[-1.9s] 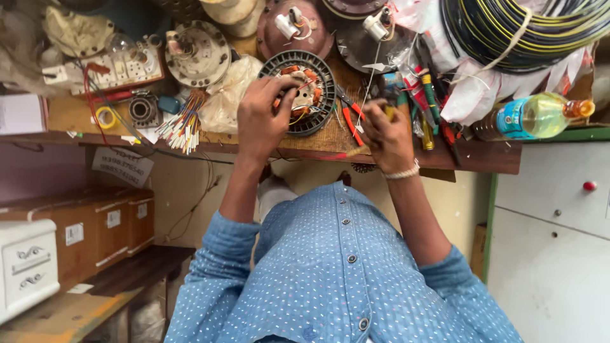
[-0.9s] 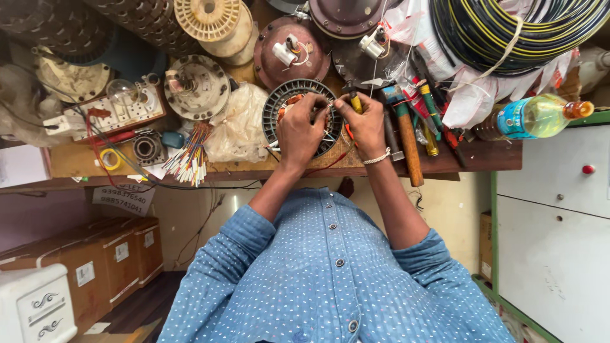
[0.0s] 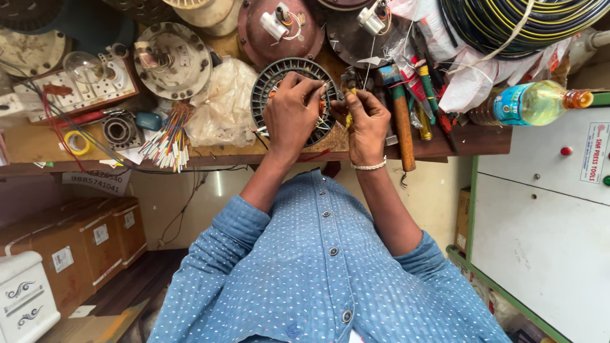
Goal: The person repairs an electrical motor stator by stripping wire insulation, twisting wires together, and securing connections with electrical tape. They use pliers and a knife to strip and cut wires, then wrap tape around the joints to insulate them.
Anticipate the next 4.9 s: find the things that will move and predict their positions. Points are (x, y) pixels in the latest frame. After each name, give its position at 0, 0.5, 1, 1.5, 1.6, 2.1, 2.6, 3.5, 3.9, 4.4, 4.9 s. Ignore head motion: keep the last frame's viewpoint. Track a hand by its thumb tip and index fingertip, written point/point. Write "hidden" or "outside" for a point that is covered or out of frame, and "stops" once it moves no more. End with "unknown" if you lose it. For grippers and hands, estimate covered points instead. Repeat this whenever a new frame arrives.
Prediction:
right hand: (352, 94)/(349, 91) (354, 96)/(349, 97) (348, 101)/(344, 105) stops

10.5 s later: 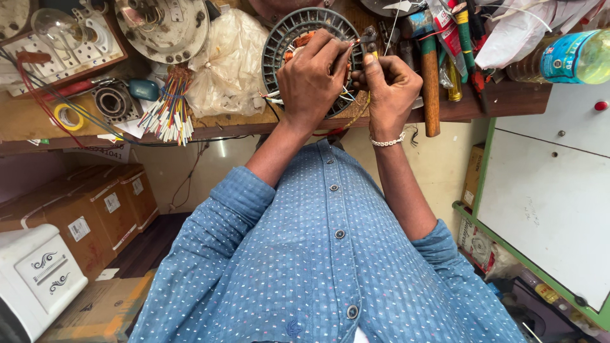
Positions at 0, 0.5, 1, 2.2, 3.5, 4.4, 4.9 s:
yellow-handled soldering probe with cord: (373, 57) (383, 57) (387, 58) (391, 75) (385, 68) (373, 72) (374, 73)
yellow stator lead wire: hidden hidden hidden (360, 66) (352, 55) stops
left hand: (351, 49)/(344, 48) (352, 48)/(335, 22) (344, 84)/(344, 71) (356, 69)/(354, 57) (350, 61)/(346, 57) stops
right hand: (370, 55)/(364, 65) (386, 53)/(375, 58) (395, 55)/(384, 51) (373, 70)/(369, 61) (384, 72)/(376, 71) (372, 73)/(368, 74) (372, 75)/(368, 74)

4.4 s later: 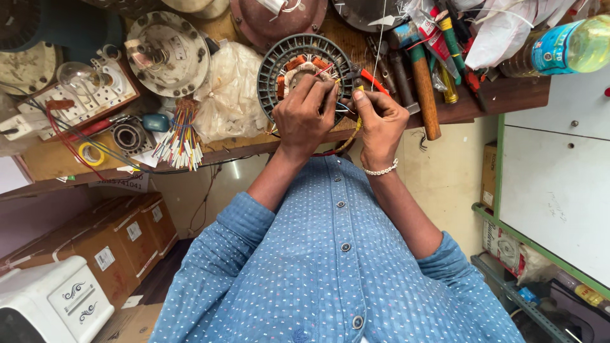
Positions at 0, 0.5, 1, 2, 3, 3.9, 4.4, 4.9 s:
yellow-handled soldering probe with cord: (359, 92) (359, 93) (359, 93) (359, 94) (360, 93) (373, 85) (370, 88) (362, 101)
left hand: (336, 86)/(330, 86) (335, 88)/(330, 87) (335, 88)/(331, 85) (335, 89)/(330, 87) (336, 88)/(330, 89) (341, 111)/(352, 100) (337, 98)/(335, 88) (336, 99)/(332, 92)
right hand: (358, 93)/(355, 94) (357, 95)/(354, 94) (356, 95)/(353, 95) (357, 96)/(353, 98) (358, 95)/(355, 100) (373, 86)/(366, 91) (370, 89)/(365, 93) (357, 102)/(356, 106)

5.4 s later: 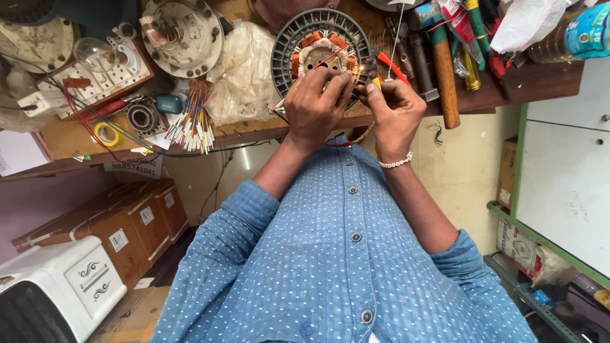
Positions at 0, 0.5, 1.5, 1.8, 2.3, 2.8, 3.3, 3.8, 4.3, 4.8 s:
yellow-handled soldering probe with cord: (376, 84) (377, 84) (377, 85) (377, 85) (376, 86) (376, 86) (376, 87) (376, 86) (383, 82) (394, 92)
left hand: (352, 81)/(346, 76) (351, 83)/(349, 76) (352, 84)/(348, 79) (352, 85)/(348, 78) (351, 85)/(347, 79) (350, 84)/(348, 79) (350, 86)/(347, 80) (350, 86)/(348, 79) (352, 85)/(348, 80) (352, 94)/(347, 77)
right hand: (370, 85)/(367, 87) (371, 86)/(370, 89) (371, 87)/(370, 90) (371, 87)/(370, 90) (372, 86)/(368, 89) (372, 86)/(369, 90) (370, 86)/(368, 91) (371, 88)/(369, 91) (378, 83)/(374, 91) (395, 81)/(389, 86)

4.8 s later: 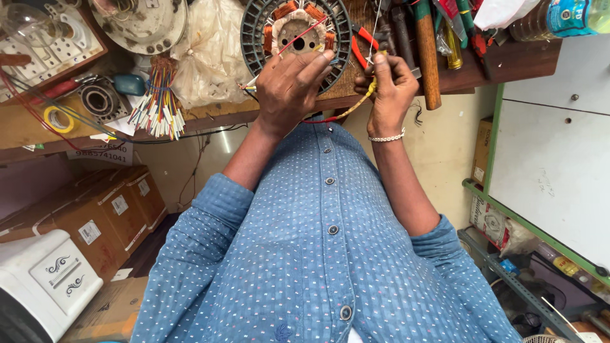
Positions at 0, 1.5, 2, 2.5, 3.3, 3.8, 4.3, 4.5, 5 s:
yellow-handled soldering probe with cord: (377, 69) (350, 65) hidden hidden hidden hidden hidden hidden hidden
yellow stator lead wire: hidden (329, 65) (329, 65) (337, 54) (335, 52) stops
blue stator lead wire: hidden hidden hidden hidden (337, 68) (353, 66) (351, 60) (352, 62) hidden
left hand: (332, 71)/(326, 51) outside (322, 75)/(322, 66) (331, 58)/(328, 47) (328, 53)/(326, 43) (350, 75)/(347, 61) (344, 70)/(344, 56) (344, 71)/(346, 59) (346, 71)/(345, 63)
right hand: (379, 56)/(372, 62) (347, 65)/(352, 62) (358, 13)/(359, 10) (343, 55)/(348, 39) (350, 71)/(354, 60) (356, 64)/(363, 63) (355, 68)/(365, 54) (356, 61)/(361, 60) (366, 72)/(376, 23)

